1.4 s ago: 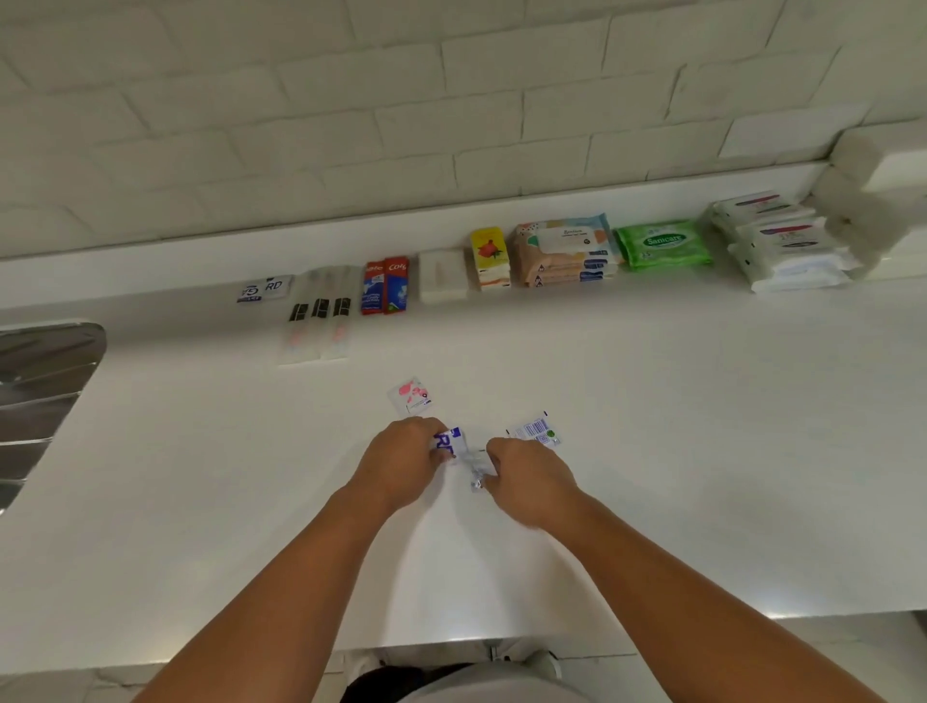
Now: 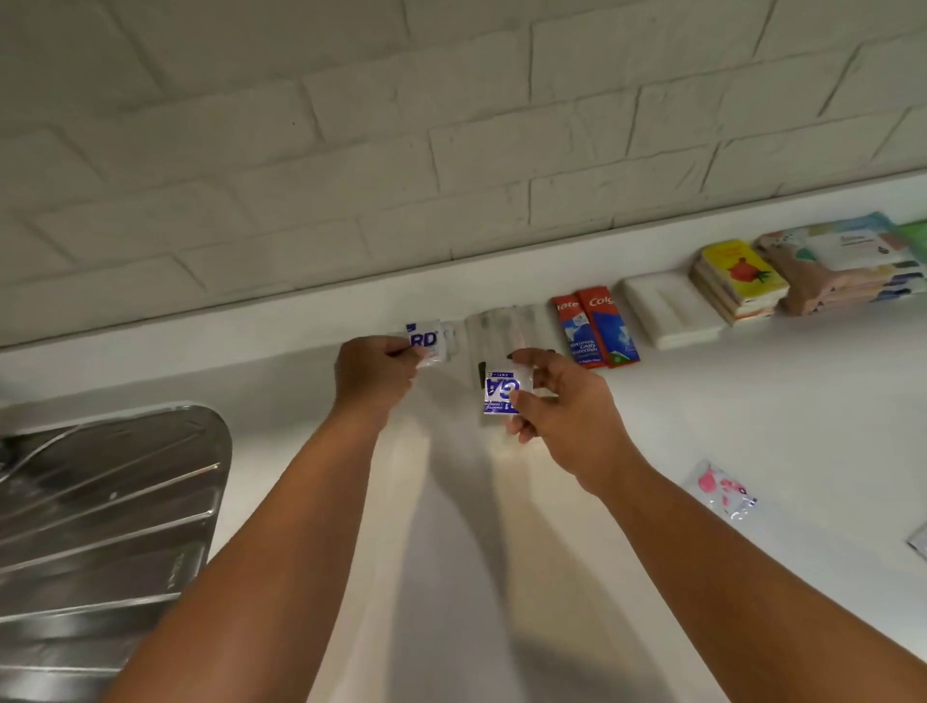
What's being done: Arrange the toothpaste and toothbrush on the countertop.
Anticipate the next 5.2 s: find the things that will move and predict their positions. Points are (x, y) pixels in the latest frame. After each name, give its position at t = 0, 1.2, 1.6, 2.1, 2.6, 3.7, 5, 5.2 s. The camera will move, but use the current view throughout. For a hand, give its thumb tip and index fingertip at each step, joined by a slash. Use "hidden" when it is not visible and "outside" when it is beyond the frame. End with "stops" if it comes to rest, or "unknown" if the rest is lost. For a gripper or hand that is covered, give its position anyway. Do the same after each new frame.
white and blue sachet marked GA: (503, 390) (448, 336) (406, 341) stops
white and pink sachet: (721, 491) (721, 491) (721, 491) (721, 491) (721, 491) (733, 495) (784, 542) (718, 515)
white and blue sachet marked GA: (918, 541) (918, 541) (918, 541) (918, 541) (918, 541) (926, 537) (849, 497) (769, 482)
left hand: (421, 349)/(418, 349) (433, 333)/(432, 332) (392, 339)/(386, 340) (403, 346)/(394, 348) (414, 342)/(410, 337) (741, 516)/(723, 485) (794, 508)/(780, 531) (705, 480)/(722, 496)
right hand: (518, 395)/(512, 357) (461, 341)/(460, 306) (465, 347)/(445, 336) (455, 344)/(445, 326) (451, 349)/(449, 325) outside outside (836, 520)/(823, 534)

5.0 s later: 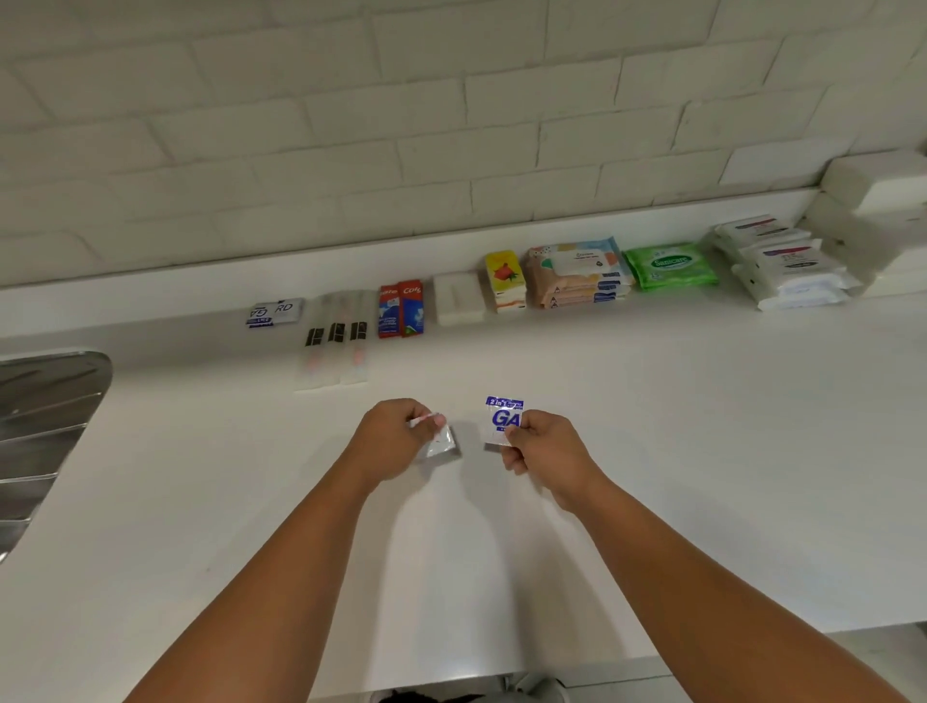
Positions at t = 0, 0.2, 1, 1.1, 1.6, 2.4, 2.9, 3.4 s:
white and pink sachet: (436, 439) (395, 419) (294, 344) (284, 336) (240, 304) (255, 310) stops
white and blue sachet marked GA: (504, 420) (455, 409) (288, 323) (274, 309) (266, 295) (265, 303) stops
left hand: (440, 416)/(433, 432) (386, 395)/(396, 407) (250, 315)/(255, 340) (244, 315)/(248, 328) (237, 301)/(238, 303) (249, 306)/(250, 309) (260, 327)/(255, 311) (258, 323)/(249, 308)
right hand: (516, 435)/(511, 444) (467, 425)/(462, 435) (311, 339)/(304, 345) (300, 325)/(287, 330) (285, 312)/(286, 310) (276, 316)/(296, 299) (286, 316)/(287, 304) (282, 314)/(285, 300)

